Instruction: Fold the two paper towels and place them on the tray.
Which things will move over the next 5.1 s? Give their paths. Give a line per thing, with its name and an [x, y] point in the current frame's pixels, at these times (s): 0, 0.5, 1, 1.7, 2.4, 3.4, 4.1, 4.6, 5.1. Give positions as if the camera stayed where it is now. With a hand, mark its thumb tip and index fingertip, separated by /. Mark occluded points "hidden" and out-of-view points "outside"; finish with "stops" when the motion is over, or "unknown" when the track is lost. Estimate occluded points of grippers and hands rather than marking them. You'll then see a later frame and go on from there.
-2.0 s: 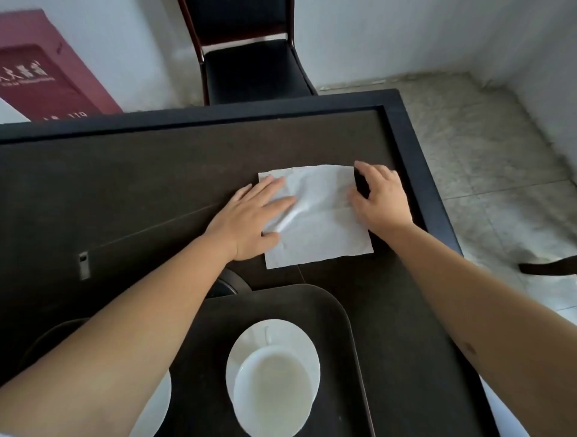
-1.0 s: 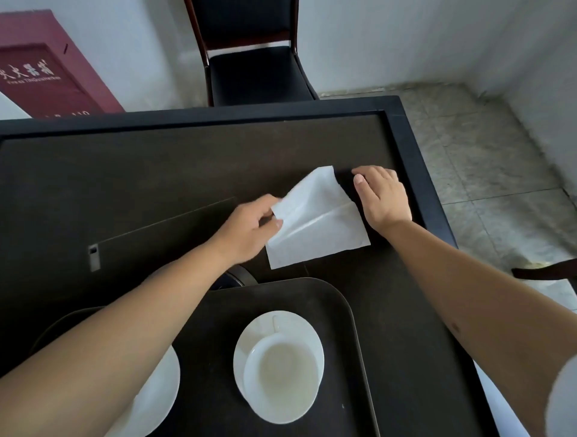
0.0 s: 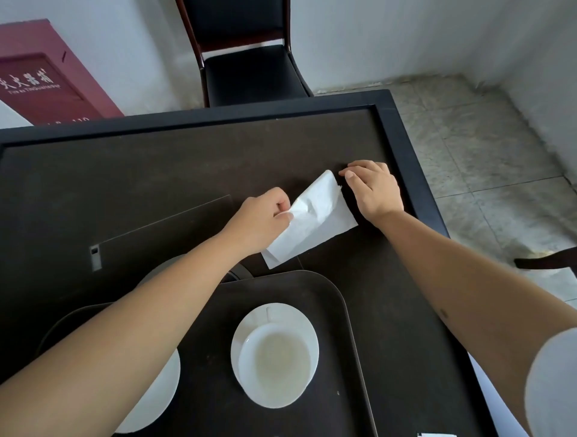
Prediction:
white paper towel: [313, 221] [313, 231] [317, 232] [314, 229] [333, 223] outside outside outside outside
left hand: [288, 212]/[286, 211] [288, 212]/[292, 201] [286, 231]/[286, 228] [285, 235]/[283, 233] [291, 211]/[291, 211] outside outside outside outside
right hand: [351, 172]/[339, 174] [353, 181]/[339, 184] [355, 180]/[341, 183] [345, 218]/[342, 215] [386, 190]/[389, 196] outside outside outside outside

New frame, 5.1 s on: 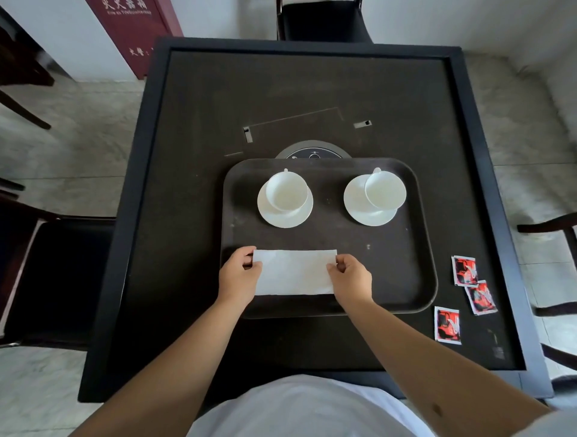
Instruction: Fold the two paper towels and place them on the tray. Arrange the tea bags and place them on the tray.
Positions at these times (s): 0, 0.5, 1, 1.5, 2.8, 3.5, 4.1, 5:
red and black tea bag: [447, 325] [447, 325] [447, 325] [447, 325] [453, 326] [475, 327] [460, 315] [461, 308]
red and black tea bag: [481, 297] [481, 297] [481, 297] [481, 297] [481, 297] [481, 297] [480, 296] [477, 311]
left hand: [255, 261]/[253, 247] [257, 270]/[251, 250] [278, 310]/[277, 285] [288, 316]/[279, 265] [460, 337]/[460, 302] [485, 333]/[481, 324] [469, 322]/[469, 315] [474, 307]/[480, 307]
right hand: [333, 263]/[332, 262] [335, 263]/[343, 253] [321, 303]/[324, 283] [300, 324]/[320, 271] [481, 369]/[476, 341] [498, 333]/[502, 337] [496, 300]/[496, 304] [491, 312]/[492, 304]

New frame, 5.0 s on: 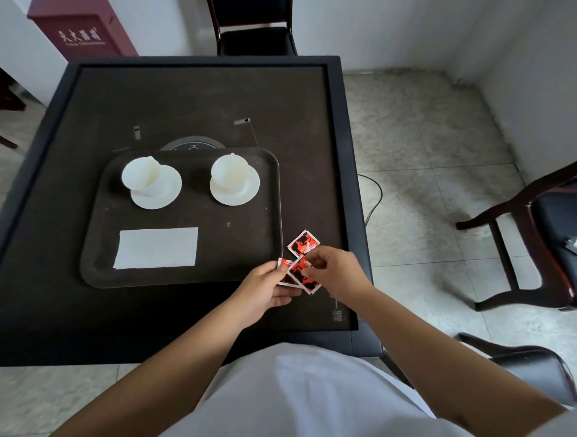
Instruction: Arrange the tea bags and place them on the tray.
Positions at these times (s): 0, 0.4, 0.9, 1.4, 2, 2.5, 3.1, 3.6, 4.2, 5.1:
red and black tea bag: [306, 274] [292, 272] [289, 272] [276, 270] [284, 273] hidden hidden hidden hidden hidden
red and black tea bag: [304, 244] [304, 244] [304, 244] [303, 246] [300, 262] [286, 270] [270, 277] [232, 269] [232, 249] [239, 248]
left hand: [287, 265]/[296, 266] [282, 269]/[293, 269] [285, 269]/[291, 266] [270, 267]/[275, 265] [280, 270]/[289, 268] [282, 271]/[289, 265] [266, 277]/[271, 270] [227, 269]/[231, 261] [223, 244]/[222, 243] [227, 245]/[225, 241]
right hand: [302, 270]/[303, 262] [292, 269]/[291, 251] [298, 264]/[296, 259] [306, 248]/[317, 244] [302, 255]/[300, 243] [288, 265]/[287, 247] [281, 270]/[278, 261] [239, 270]/[240, 267] [237, 245]/[236, 244] [248, 244]/[249, 244]

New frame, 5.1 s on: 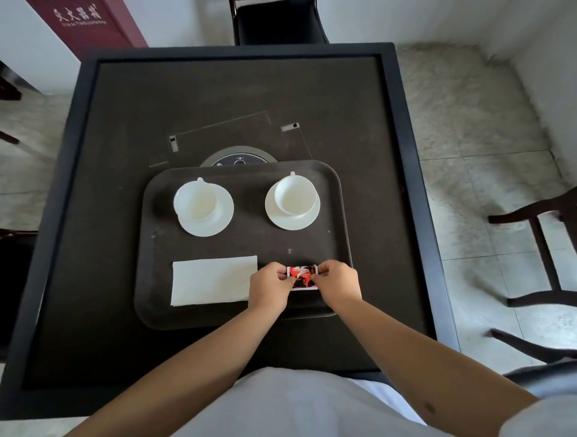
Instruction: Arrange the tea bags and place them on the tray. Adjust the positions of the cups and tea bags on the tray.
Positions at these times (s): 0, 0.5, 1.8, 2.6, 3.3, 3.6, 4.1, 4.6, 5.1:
left hand: [292, 277]/[288, 272] [291, 272]/[274, 245] [292, 219]/[272, 189] [278, 205]/[273, 189] [285, 206]/[275, 184] [275, 199]/[273, 186] [278, 203]/[279, 184] [276, 201]/[275, 179] [280, 204]/[265, 180]
right hand: [313, 274]/[315, 273] [306, 279]/[318, 247] [305, 229]/[302, 182] [298, 204]/[304, 175] [310, 188]/[304, 185] [313, 193]/[305, 181] [317, 194]/[310, 197] [316, 193]/[311, 190] [314, 193]/[319, 187]

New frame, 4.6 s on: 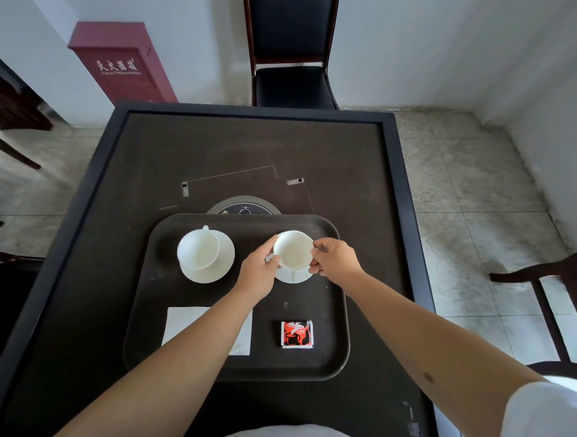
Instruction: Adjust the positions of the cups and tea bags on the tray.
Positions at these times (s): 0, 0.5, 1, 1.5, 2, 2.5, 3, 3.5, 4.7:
left hand: [277, 255]/[277, 233] [280, 259]/[267, 234] [284, 331]/[267, 284] [279, 380]/[260, 324] [238, 418]/[210, 357] [152, 390]/[141, 331] [154, 345]/[146, 293] [181, 289]/[168, 250] [177, 258]/[171, 246]
right hand: [316, 250]/[311, 245] [314, 251]/[319, 243] [300, 335]/[321, 280] [295, 385]/[314, 314] [253, 421]/[263, 339] [175, 397]/[196, 327] [171, 360]/[193, 302] [187, 294]/[199, 250] [215, 240]/[213, 233]

